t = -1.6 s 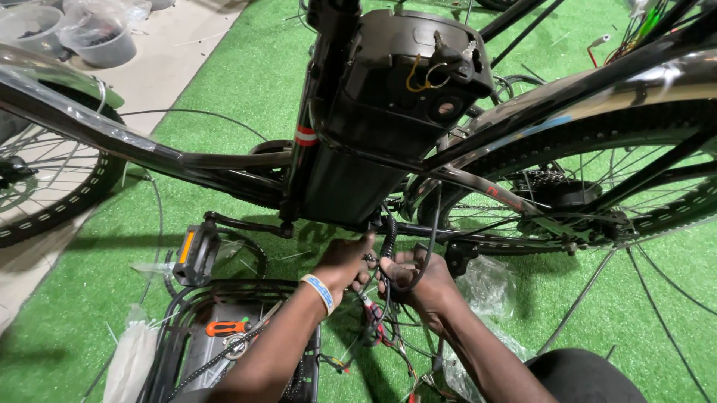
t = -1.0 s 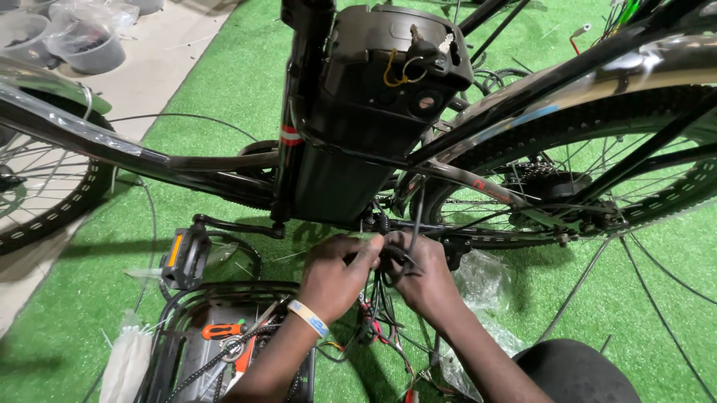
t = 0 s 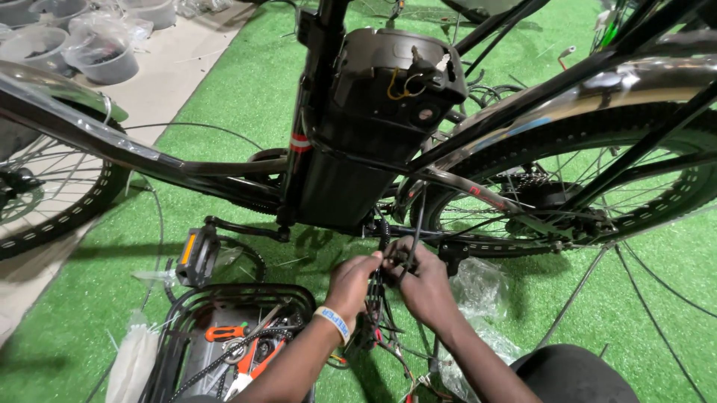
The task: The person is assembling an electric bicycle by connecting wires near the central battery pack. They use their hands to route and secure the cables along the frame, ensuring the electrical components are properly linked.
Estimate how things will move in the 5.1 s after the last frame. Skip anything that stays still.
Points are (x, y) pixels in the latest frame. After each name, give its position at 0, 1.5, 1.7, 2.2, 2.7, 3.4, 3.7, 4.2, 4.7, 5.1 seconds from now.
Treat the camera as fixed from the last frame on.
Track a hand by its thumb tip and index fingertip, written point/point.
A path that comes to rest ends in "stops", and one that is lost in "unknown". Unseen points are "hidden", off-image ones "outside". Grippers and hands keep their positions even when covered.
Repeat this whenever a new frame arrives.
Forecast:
bundle of electrical wires: (379, 302) (366, 301) (367, 303) (375, 310) (396, 305) (388, 304) (388, 294) (387, 304) stops
black spiral cable wrap: (410, 255) (416, 264) (423, 264) (419, 263) (419, 255) (401, 247) (426, 253) (412, 255) (433, 256) (429, 260)
left hand: (376, 257)/(381, 256) (369, 267)/(378, 268) (371, 271)/(376, 266) (363, 274)/(365, 275) (377, 235)/(380, 261) (392, 234)/(381, 255) (369, 235)/(367, 244) (384, 248)/(392, 251) (388, 256)/(393, 258) (391, 255)/(390, 263)
right hand: (387, 263)/(386, 262) (391, 273)/(392, 278) (386, 271)/(386, 271) (375, 273)/(382, 278) (387, 249)/(401, 254) (376, 249)/(381, 259) (390, 250)/(395, 250) (393, 257)/(396, 256) (408, 261)/(415, 267) (399, 272)/(403, 274)

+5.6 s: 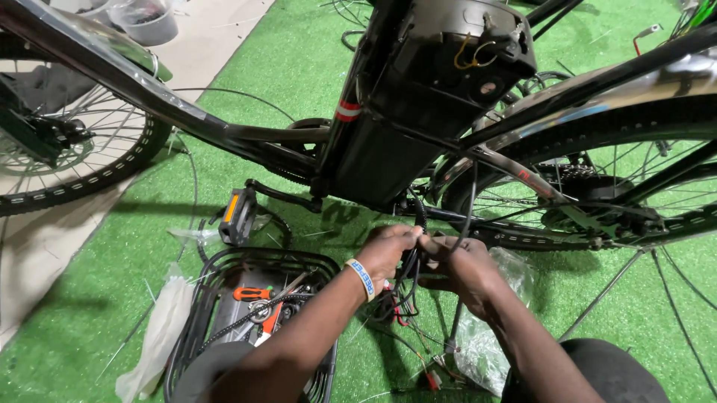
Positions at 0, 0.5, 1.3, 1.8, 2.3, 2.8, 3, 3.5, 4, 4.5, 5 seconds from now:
bundle of electrical wires: (408, 280) (419, 283) (421, 288) (422, 292) (421, 291) (426, 287) (415, 281) (417, 286) (412, 284) (404, 283) (422, 291)
black spiral cable wrap: (459, 237) (463, 245) (451, 244) (452, 243) (444, 240) (448, 235) (459, 241) (465, 244) (461, 237) (461, 245) (450, 239)
left hand: (416, 234)/(417, 237) (418, 250)/(418, 243) (412, 226)/(409, 244) (409, 262)/(410, 254) (410, 235)/(411, 243) (430, 245)/(430, 244) (425, 229)/(423, 237) (430, 239)/(423, 239) (418, 244)/(418, 236) (407, 239)/(405, 236) (421, 223)/(407, 248)
right hand: (424, 239)/(423, 245) (428, 244)/(430, 246) (421, 255)/(430, 252) (423, 251)/(429, 251) (414, 258)/(423, 251) (436, 240)/(432, 236) (430, 245)/(434, 234) (436, 253)/(439, 245) (428, 262)/(431, 257) (440, 247)/(424, 246) (426, 251)/(425, 242)

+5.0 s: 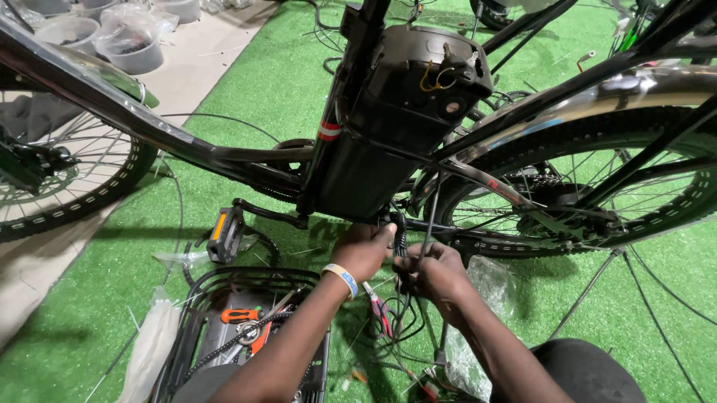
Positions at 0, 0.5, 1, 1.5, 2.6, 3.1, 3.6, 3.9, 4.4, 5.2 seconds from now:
bundle of electrical wires: (401, 300) (402, 303) (392, 298) (390, 296) (404, 299) (406, 302) (411, 299) (418, 305) (412, 303) (398, 300)
black spiral cable wrap: (425, 249) (426, 250) (436, 251) (438, 251) (431, 251) (433, 250) (437, 252) (439, 252) (427, 253) (419, 242)
left hand: (396, 235)/(386, 260) (407, 243)/(396, 268) (395, 257)/(396, 262) (404, 261)/(401, 262) (394, 268)/(397, 261) (387, 243)/(391, 256) (395, 259)/(399, 270) (390, 259)/(391, 267) (386, 258)/(390, 266) (405, 229)/(404, 245)
right hand: (403, 262)/(403, 254) (410, 262)/(409, 252) (408, 260)/(412, 254) (411, 268)/(419, 269) (410, 258)/(400, 267) (407, 263)/(404, 261) (409, 256)/(403, 263) (417, 254)/(408, 264) (404, 261)/(403, 263) (395, 260)/(396, 256)

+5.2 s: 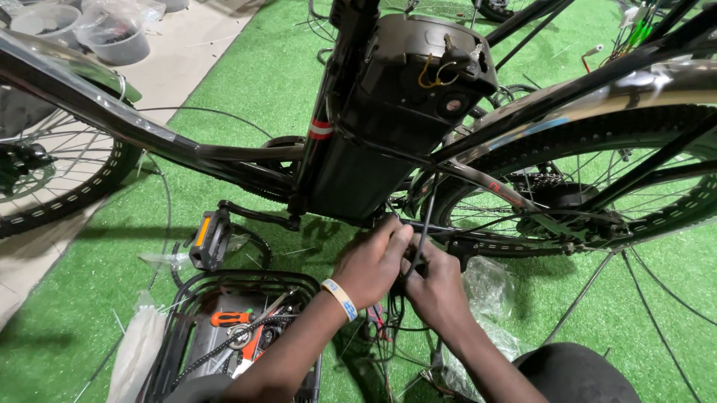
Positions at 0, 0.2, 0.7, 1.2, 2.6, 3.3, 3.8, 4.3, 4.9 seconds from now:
bundle of electrical wires: (397, 308) (390, 297) (395, 304) (390, 301) (410, 316) (414, 316) (398, 316) (395, 307) (400, 304)
black spiral cable wrap: (419, 246) (431, 253) (433, 255) (424, 255) (441, 258) (431, 257) (422, 256) (439, 253) (438, 258)
left hand: (404, 233)/(403, 249) (379, 240)/(380, 247) (397, 253)/(404, 269) (393, 252)/(394, 256) (391, 278)/(395, 268) (391, 243)/(389, 278) (402, 246)/(404, 276) (397, 253)/(400, 259) (400, 263)/(396, 255)
right hand: (393, 264)/(395, 260) (400, 256)/(398, 251) (411, 271)/(411, 265) (404, 268)/(410, 268) (407, 263)/(408, 268) (411, 266)/(411, 249) (406, 270)/(401, 264) (403, 264)/(414, 252) (409, 274)/(415, 268)

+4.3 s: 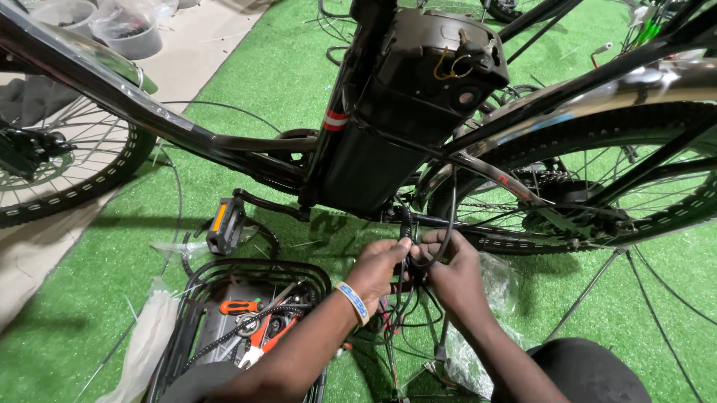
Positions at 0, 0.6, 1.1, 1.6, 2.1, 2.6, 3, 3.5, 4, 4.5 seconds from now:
black spiral cable wrap: (445, 242) (444, 248) (435, 248) (448, 249) (453, 247) (449, 246) (442, 245) (431, 248) stops
left hand: (403, 242)/(406, 248) (407, 251)/(402, 245) (403, 251)/(401, 247) (399, 250)/(401, 246) (397, 258)/(398, 257) (394, 257)/(393, 252) (390, 253)/(396, 261) (408, 252)/(407, 264) (395, 250)/(392, 242) (393, 246)/(389, 252)
right hand: (409, 251)/(421, 241) (415, 262)/(421, 257) (414, 270)/(415, 267) (416, 254)/(409, 258) (417, 252)/(407, 259) (416, 252)/(415, 262) (409, 254)/(408, 260) (410, 261)/(415, 244) (427, 266)/(416, 248) (429, 253)/(415, 243)

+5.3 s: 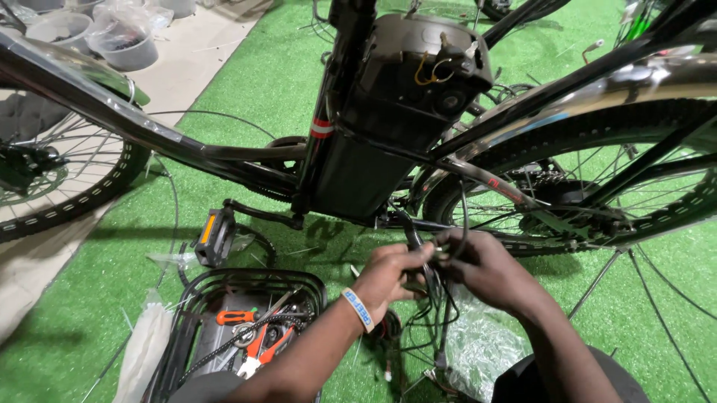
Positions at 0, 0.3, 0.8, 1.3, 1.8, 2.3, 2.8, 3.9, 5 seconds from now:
bundle of electrical wires: (431, 293) (428, 276) (406, 247) (419, 286) (432, 267) (454, 275) (441, 259) (444, 232) (465, 216)
black spiral cable wrap: (459, 242) (451, 218) (461, 201) (468, 214) (452, 193) (462, 162) (469, 106) (488, 76) (462, 158)
left hand: (431, 251)/(425, 259) (418, 225)/(413, 228) (398, 220)/(388, 217) (437, 216)/(439, 238) (421, 200)/(420, 210) (415, 203)/(417, 210) (410, 183)/(418, 182) (424, 174)/(422, 174) (444, 163)/(445, 160)
right hand: (444, 267)/(430, 251) (444, 239)/(433, 222) (408, 221)/(409, 212) (449, 221)/(450, 225) (464, 203)/(460, 193) (457, 177)/(465, 164) (479, 62)/(499, 44) (545, 22)/(544, 15) (457, 140)/(457, 163)

